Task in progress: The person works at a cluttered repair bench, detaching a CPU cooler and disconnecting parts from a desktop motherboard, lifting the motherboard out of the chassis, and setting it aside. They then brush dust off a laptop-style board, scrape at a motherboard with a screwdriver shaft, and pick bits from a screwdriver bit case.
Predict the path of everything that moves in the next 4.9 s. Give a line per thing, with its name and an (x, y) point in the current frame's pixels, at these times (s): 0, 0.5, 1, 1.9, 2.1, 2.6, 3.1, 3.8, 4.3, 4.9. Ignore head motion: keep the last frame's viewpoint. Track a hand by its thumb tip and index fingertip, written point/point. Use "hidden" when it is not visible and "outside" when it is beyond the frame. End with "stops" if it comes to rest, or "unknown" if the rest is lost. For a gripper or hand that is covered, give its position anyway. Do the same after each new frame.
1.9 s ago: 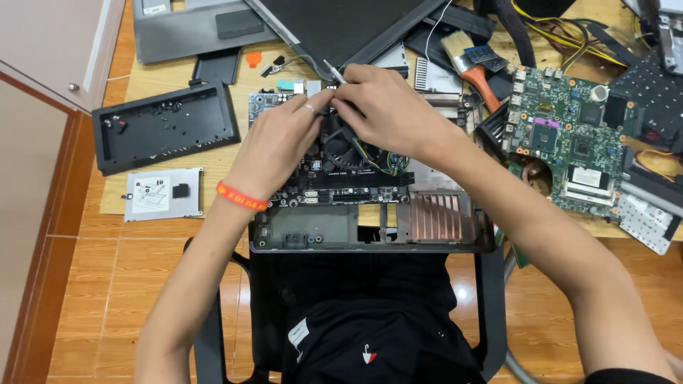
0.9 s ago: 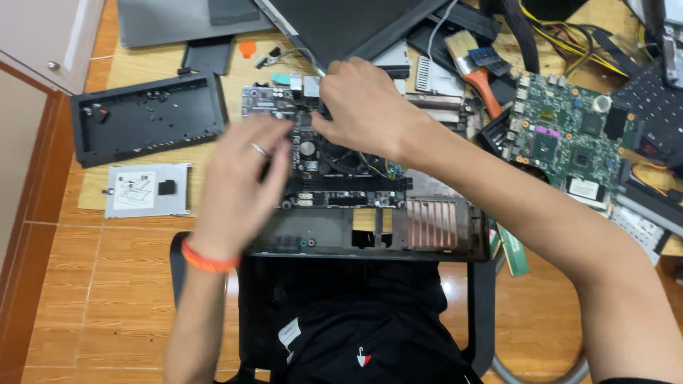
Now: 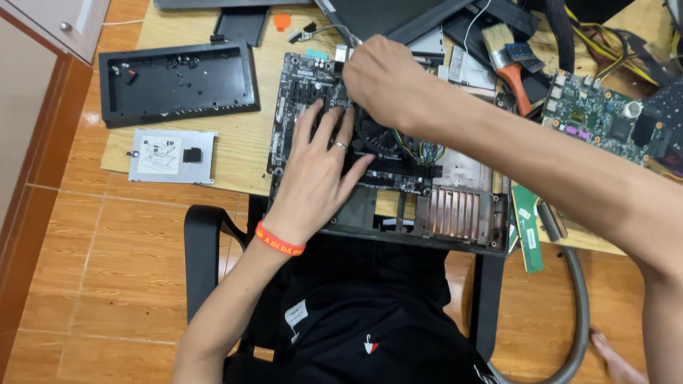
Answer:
black desktop motherboard: (354, 126) (359, 123) (359, 123) (359, 123) (355, 122) (360, 126) (351, 127) (352, 124) (355, 128) (360, 112)
black CPU cooler with fan: (384, 130) (395, 113) (395, 113) (395, 111) (393, 111) (389, 125) (386, 119) (390, 118) stops
slim silver screwdriver: hidden hidden (436, 104) (435, 58) (416, 53) (369, 41) hidden hidden (396, 55) (403, 28)
left hand: (368, 158)/(348, 111) (356, 150)/(353, 135) (357, 148)/(351, 131) (356, 151)/(349, 134) (354, 149)/(348, 132) (356, 154)/(350, 131) (356, 154)/(347, 136) (356, 153)/(349, 134) (354, 155)/(350, 135) (348, 152)/(353, 132)
right hand: (369, 89)/(370, 84) (383, 36)/(397, 38) (414, 161)/(440, 132) (430, 100)/(423, 81) (441, 79)/(439, 74) (356, 91)/(389, 77) (352, 88)/(382, 74) (352, 84)/(384, 74) (381, 70)/(404, 69) (395, 52)/(405, 46)

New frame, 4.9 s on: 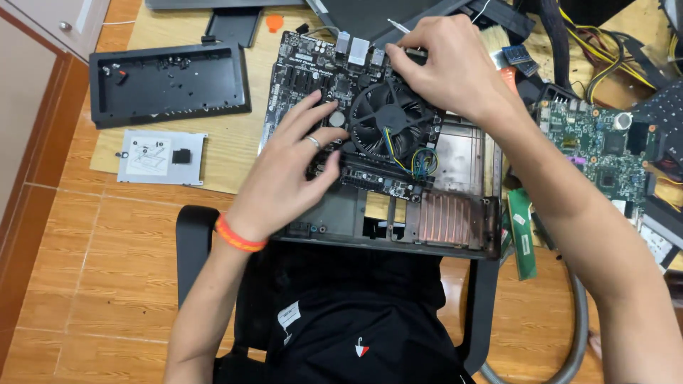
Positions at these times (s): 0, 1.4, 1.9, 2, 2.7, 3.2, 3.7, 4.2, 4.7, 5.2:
black desktop motherboard: (352, 115) (355, 144) (354, 145) (355, 146) (358, 147) (359, 150) (361, 153) (352, 136) (358, 127) (377, 50)
black CPU cooler with fan: (390, 117) (387, 140) (386, 144) (384, 145) (390, 148) (391, 150) (392, 151) (384, 130) (384, 130) hidden
slim silver screwdriver: (400, 27) (389, 53) (388, 54) (388, 55) (395, 63) (394, 67) (394, 66) (413, 115) stops
left hand: (337, 158)/(343, 137) (355, 103)/(367, 88) (355, 120)/(364, 96) (352, 122)/(359, 99) (342, 101)/(376, 93) (348, 104)/(361, 94) (363, 109)/(372, 86) (323, 221)/(339, 136) (314, 150)/(330, 120) (349, 4)/outside
right hand: (391, 52)/(402, 46) (387, 77)/(398, 81) (387, 84)/(394, 85) (385, 86)/(392, 87) (389, 85)/(395, 94) (386, 92)/(390, 96) (391, 96)/(393, 95) (385, 214)/(395, 95) (437, 115)/(421, 95) (413, 105)/(427, 60)

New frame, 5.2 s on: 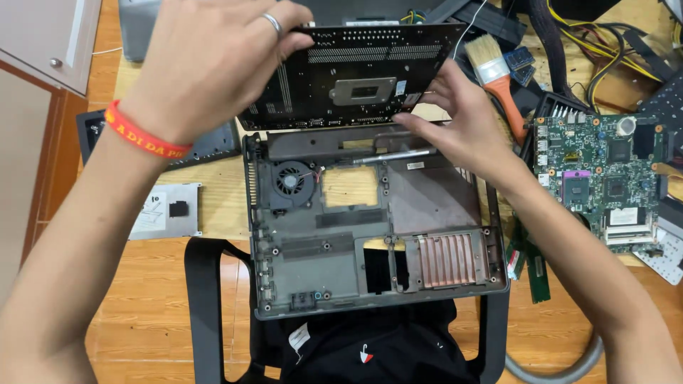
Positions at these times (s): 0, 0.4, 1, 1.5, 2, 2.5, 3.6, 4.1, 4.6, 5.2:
black desktop motherboard: (347, 77) (345, 70) (347, 71) (351, 73) (330, 164) (322, 173) (322, 170) (319, 168) (317, 169) (313, 162)
left hand: (300, 42)/(288, 28) (281, 39)/(272, 18) (296, 72)/(274, 15) (303, 73)/(272, 29) (269, 173)/(292, 148) (271, 193)/(291, 168) (267, 203)/(288, 166) (275, 199)/(290, 167) (299, 232)/(297, 180) (322, 196)/(308, 179)
right hand: (398, 124)/(409, 71) (384, 115)/(392, 87) (390, 110)/(393, 82) (396, 116)/(397, 88) (421, 144)/(409, 129) (418, 200)/(429, 180) (390, 174)/(406, 164) (396, 161)/(406, 150) (390, 176)/(398, 154) (384, 186)/(402, 161)

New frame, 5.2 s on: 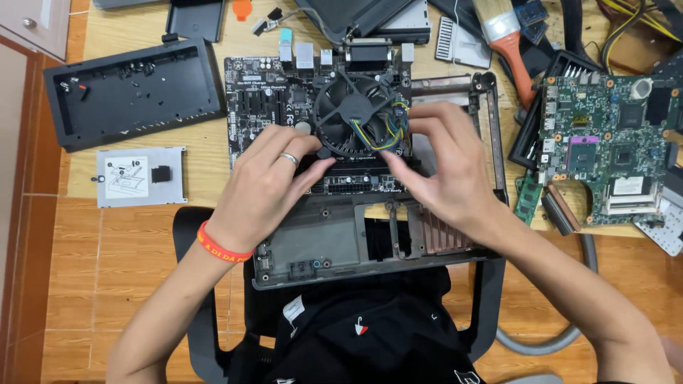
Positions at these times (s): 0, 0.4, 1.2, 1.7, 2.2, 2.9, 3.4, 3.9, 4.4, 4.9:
black desktop motherboard: (318, 128) (317, 128) (319, 136) (317, 135) (324, 138) (325, 143) (317, 148) (309, 148) stops
black CPU cooler with fan: (357, 112) (355, 109) (358, 122) (352, 121) (358, 121) (357, 130) (358, 146) (355, 142) (352, 150) (361, 155)
left hand: (327, 165)/(313, 146) (317, 160)/(309, 142) (325, 167)/(314, 149) (323, 168)/(310, 150) (317, 112)/(327, 84) (311, 111)/(319, 82) (309, 161)/(326, 120) (345, 185)/(296, 105) (340, 185)/(303, 114) (345, 191)/(314, 127)
right hand: (389, 156)/(409, 130) (361, 180)/(331, 143) (399, 109)/(381, 86) (395, 100)/(393, 79) (400, 104)/(395, 85) (349, 112)/(342, 84) (330, 110)/(331, 91) (321, 110)/(335, 96) (315, 118)/(335, 100) (327, 122)/(358, 106)

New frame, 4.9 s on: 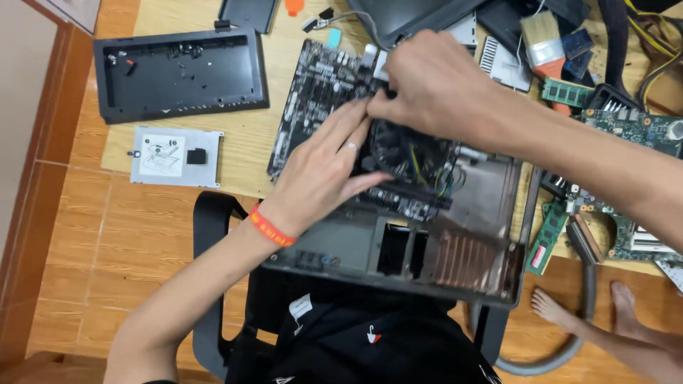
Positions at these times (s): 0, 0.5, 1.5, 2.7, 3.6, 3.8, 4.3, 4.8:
black desktop motherboard: (363, 130) (368, 127) (416, 139) (416, 139) (416, 139) (416, 139) (428, 137) (405, 127)
black CPU cooler with fan: (406, 145) (413, 134) (421, 137) (423, 154) (430, 161) (431, 161) (431, 156) (430, 135)
gray laptop bottom chassis: (393, 222) (393, 222) (393, 222) (393, 222) (393, 222) (393, 222) (439, 220) (426, 212)
left hand: (385, 179)/(365, 112) (386, 176)/(370, 107) (393, 112)/(428, 82) (389, 131)/(408, 110) (396, 129)/(410, 115) (398, 133)/(412, 116) (398, 127)/(407, 109) (384, 65)/(383, 9)
right hand: (376, 108)/(409, 96) (399, 145)/(412, 89) (411, 208)/(397, 147) (418, 202)/(410, 167) (419, 206)/(413, 177) (421, 208)/(414, 177) (424, 204)/(415, 174) (430, 183)/(423, 155)

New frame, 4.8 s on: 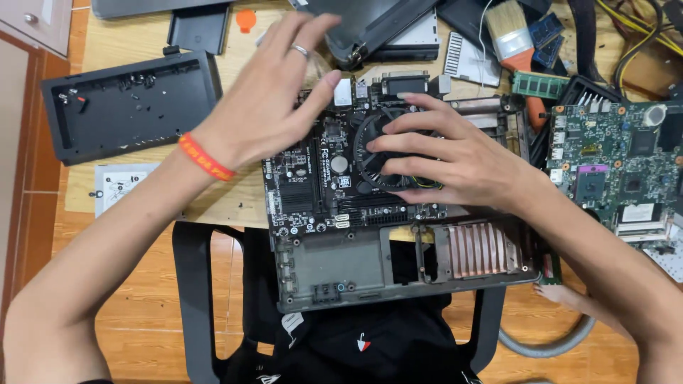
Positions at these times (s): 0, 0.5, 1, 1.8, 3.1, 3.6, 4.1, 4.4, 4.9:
black desktop motherboard: (350, 158) (352, 146) (362, 173) (353, 180) (343, 188) (343, 180) (352, 179) (343, 188) (345, 180)
black CPU cooler with fan: (395, 147) (400, 142) (405, 139) hidden (400, 172) (389, 152) (390, 148) (390, 146) (390, 142)
gray laptop bottom chassis: (397, 228) (403, 212) stops
left hand: (335, 81)/(325, 22) (329, 104)/(304, 72) (337, 126)/(301, 106) (329, 153)/(319, 138) (339, 155)/(308, 159) (334, 146)/(317, 140) (338, 150)/(318, 149) (340, 149)/(319, 155) (343, 148)/(318, 161)
right hand: (401, 196)/(388, 169) (407, 191)/(391, 136) (431, 102)/(431, 58) (364, 139)/(387, 129) (354, 160)/(369, 133) (357, 169)/(361, 128) (363, 148)/(362, 127) (360, 152)/(366, 121) (375, 142)/(360, 113)

